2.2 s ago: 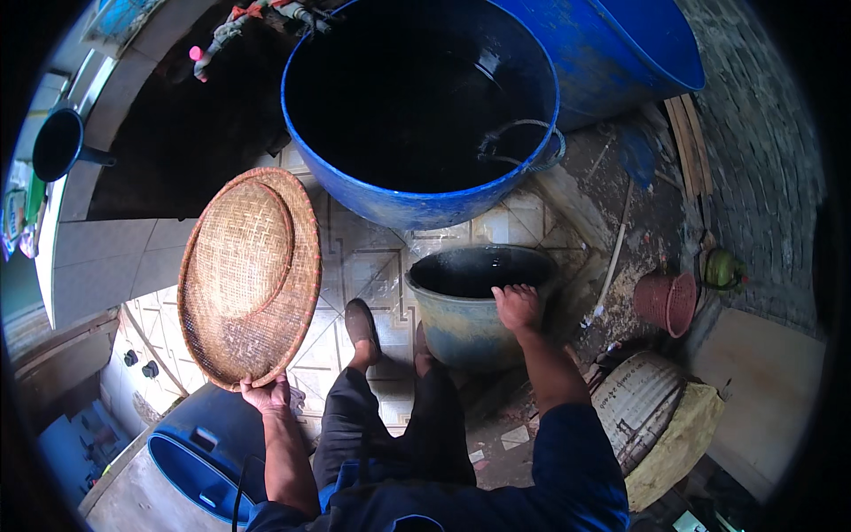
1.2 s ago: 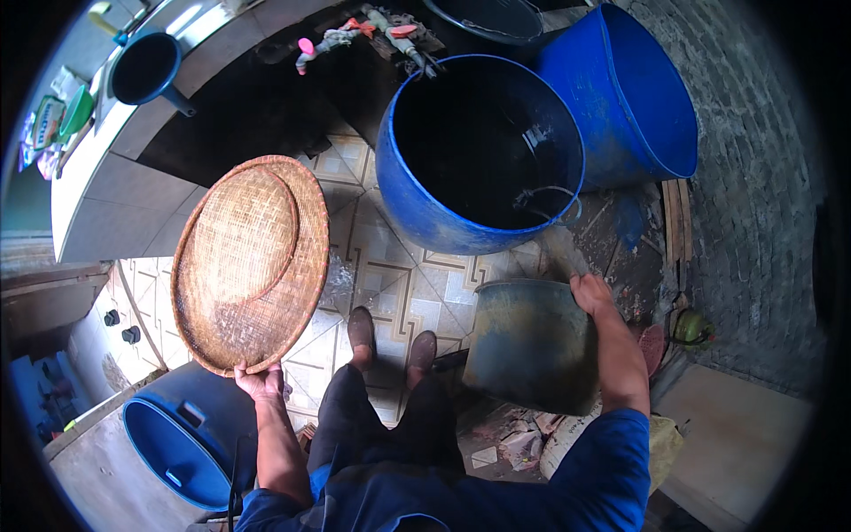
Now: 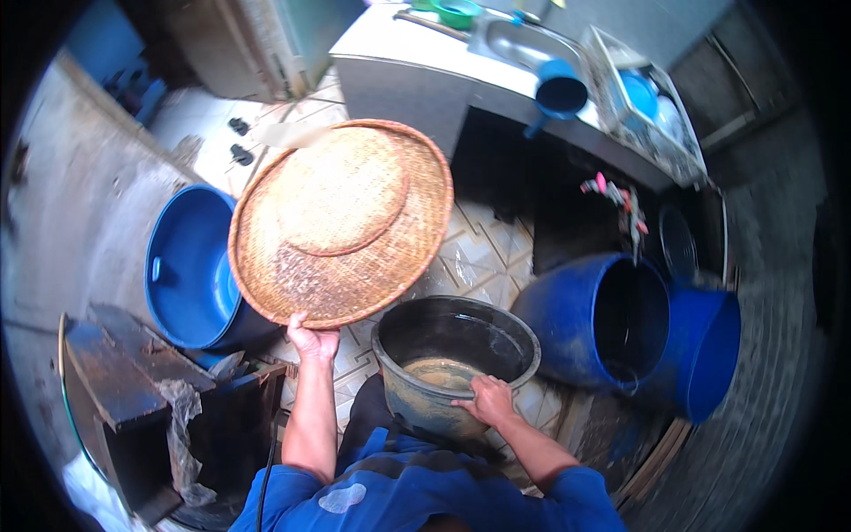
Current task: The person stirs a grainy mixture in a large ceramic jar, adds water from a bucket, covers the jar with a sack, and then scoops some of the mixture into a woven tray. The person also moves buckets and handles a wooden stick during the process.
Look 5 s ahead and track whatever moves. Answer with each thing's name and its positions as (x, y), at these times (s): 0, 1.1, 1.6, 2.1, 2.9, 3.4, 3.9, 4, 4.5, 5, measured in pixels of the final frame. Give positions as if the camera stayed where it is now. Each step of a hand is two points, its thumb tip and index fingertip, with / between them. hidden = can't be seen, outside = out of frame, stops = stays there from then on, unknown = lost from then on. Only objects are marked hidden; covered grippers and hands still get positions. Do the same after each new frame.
round woven bamboo tray: (340, 221) (205, 147) (208, 144) (213, 143) (230, 167) (189, 135) (253, 133) (263, 134) (234, 142) (234, 142)
stained wide black basin: (453, 363) (318, 219) (340, 180) (345, 151) (362, 147) stops
left hand: (303, 312)/(308, 290) (192, 229)/(195, 216) (198, 214)/(199, 210) (208, 206)/(207, 207) (223, 228)/(219, 232) (218, 232)/(223, 231) (137, 245)/(140, 260) (114, 259)/(118, 266) (45, 293)/(47, 292) unknown
right hand: (454, 404)/(475, 391) (369, 252)/(361, 239) (365, 193)/(358, 181) (348, 174)/(341, 166) (359, 198)/(358, 193) (306, 150)/(304, 159) (334, 174)/(334, 178) (334, 171)/(338, 180) (341, 203)/(354, 200) (311, 196)/(317, 192)

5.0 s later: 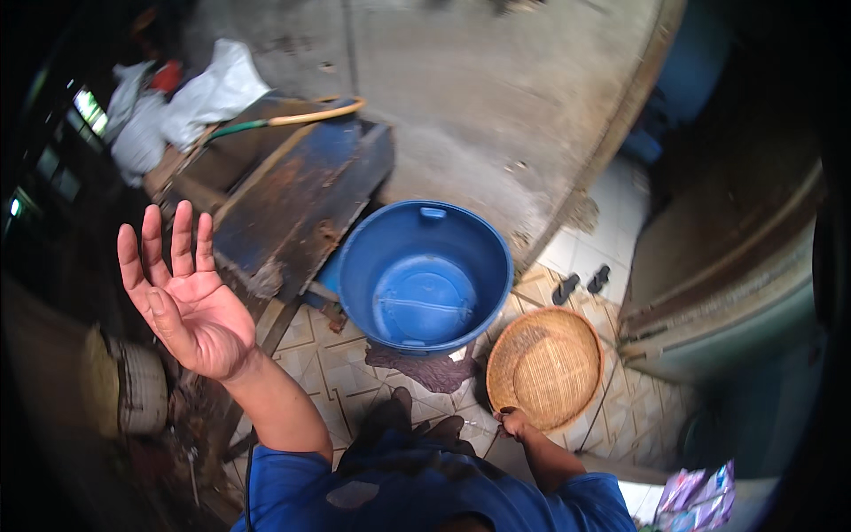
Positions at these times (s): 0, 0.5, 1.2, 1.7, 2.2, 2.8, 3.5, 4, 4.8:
left hand: (143, 292)/(128, 229) (274, 487)/(247, 492) outside unknown
right hand: (493, 414)/(500, 411) (443, 389)/(438, 383) (412, 387)/(410, 380) (324, 419)/(322, 406) (271, 452)/(273, 444) (236, 472)/(239, 467) outside outside outside

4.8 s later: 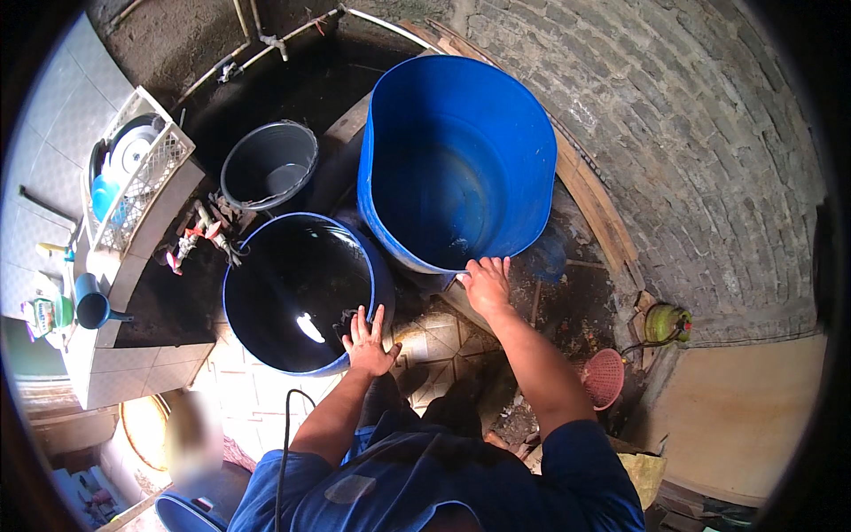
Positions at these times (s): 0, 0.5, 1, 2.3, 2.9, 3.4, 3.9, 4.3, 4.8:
wide blue cut-off barrel: (456, 169) (458, 173) (485, 207) (512, 333) (485, 373) (449, 396) (439, 407) (430, 416) (410, 434)
left hand: (399, 349)/(380, 306) (401, 342)/(379, 305) (390, 323)/(372, 300) (432, 406)/(420, 378) (404, 414)/(389, 387) (372, 430)/(358, 407) (365, 442)/(353, 419) (355, 409)/(342, 393) (328, 459)/(320, 451)
right hand: (462, 276)/(471, 268) (460, 284)/(469, 279) (486, 322)/(494, 319) (464, 432)/(466, 424) (446, 467)/(447, 461) (418, 493)/(423, 484) (434, 492)/(441, 487) (423, 504)/(435, 495) (454, 506)/(459, 500)

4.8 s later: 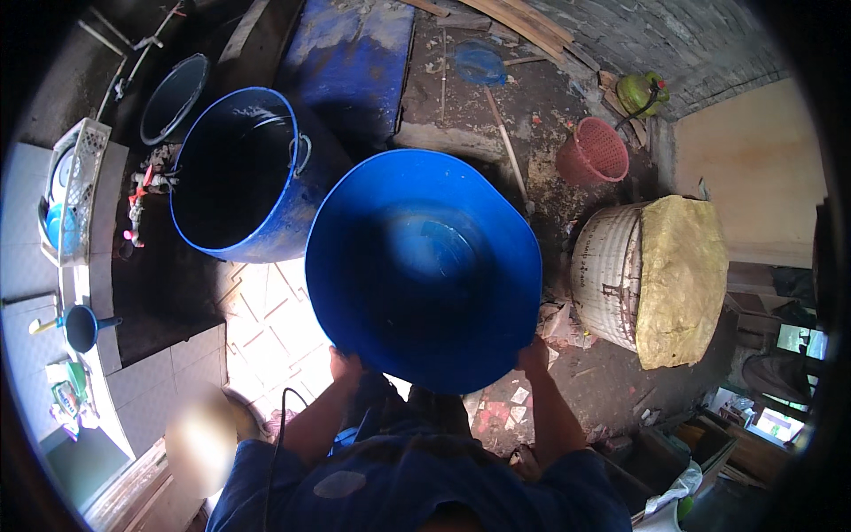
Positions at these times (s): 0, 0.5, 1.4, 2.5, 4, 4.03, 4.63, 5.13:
wide blue cut-off barrel: (424, 270) (401, 278) (353, 295) (361, 274) (406, 222) (405, 222) (280, 148) (280, 148)
left hand: (353, 347)/(343, 343) (384, 390)/(382, 386) (340, 396)/(337, 395) (392, 395)/(389, 388) (388, 324)/(368, 313) (385, 328)/(365, 317) (291, 305)/(273, 302) (72, 271)/(75, 253)
right hand: (522, 345)/(524, 336) (534, 313)/(536, 307) (508, 255)/(518, 239) (483, 296)/(509, 282) (462, 313)/(466, 305) (463, 313)/(466, 305) (472, 309)/(481, 301) (329, 293)/(336, 275)

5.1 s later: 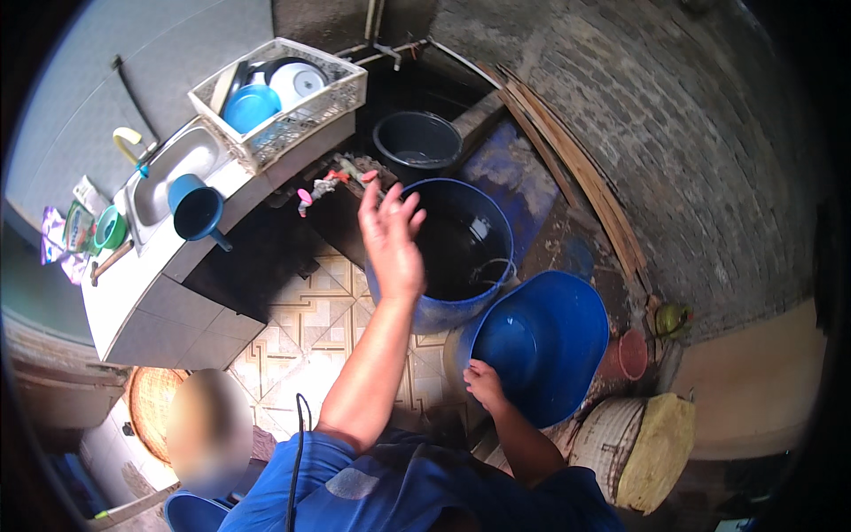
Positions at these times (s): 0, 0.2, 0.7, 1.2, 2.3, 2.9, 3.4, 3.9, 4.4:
black bucket with wire handle: (418, 144) (418, 144) (418, 144) (417, 143) (465, 198) (487, 180) (450, 114) (394, 111) (388, 119)
left hand: (394, 206)/(377, 188) (583, 241)/(599, 193) (601, 274)/(614, 247) (457, 143)/(482, 116) (474, 181)/(508, 153) (437, 174)/(435, 168) (406, 251)/(407, 227) (411, 258)/(413, 236) (411, 265)/(412, 244)
right hand: (465, 372)/(468, 362) (454, 330)/(450, 317) (443, 224)/(441, 216) (447, 162)/(468, 166) (520, 224)/(523, 211) (536, 217)/(540, 211) (492, 128)/(502, 134) (409, 113)/(417, 110) (392, 133)/(394, 130)

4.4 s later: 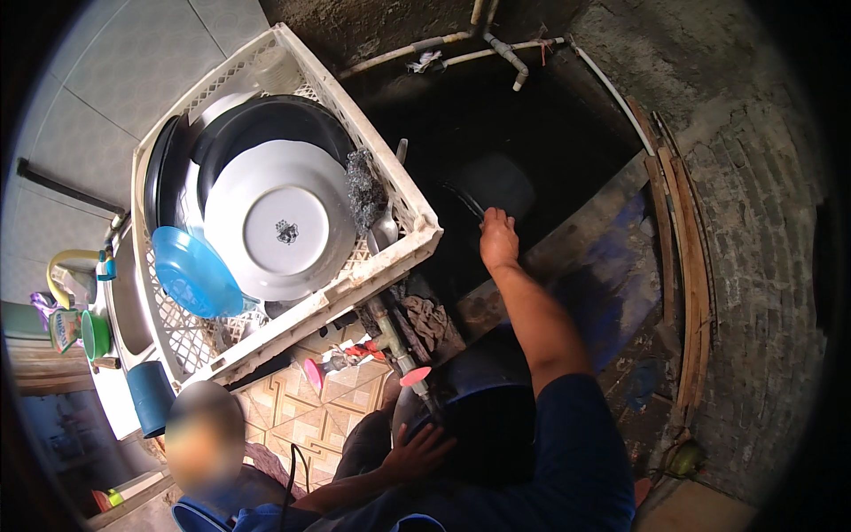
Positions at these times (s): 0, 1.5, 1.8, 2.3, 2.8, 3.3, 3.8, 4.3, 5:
black bucket with wire handle: (484, 197) (495, 228) (566, 303) outside outside outside outside outside outside
left hand: (442, 462)/(453, 441) (443, 461)/(455, 440) (443, 458)/(455, 438) (439, 449)/(441, 431) outside outside outside outside outside
right hand: (484, 225)/(489, 219) (568, 199)/(569, 215) (656, 266)/(650, 287) outside outside outside outside outside outside/(586, 530)

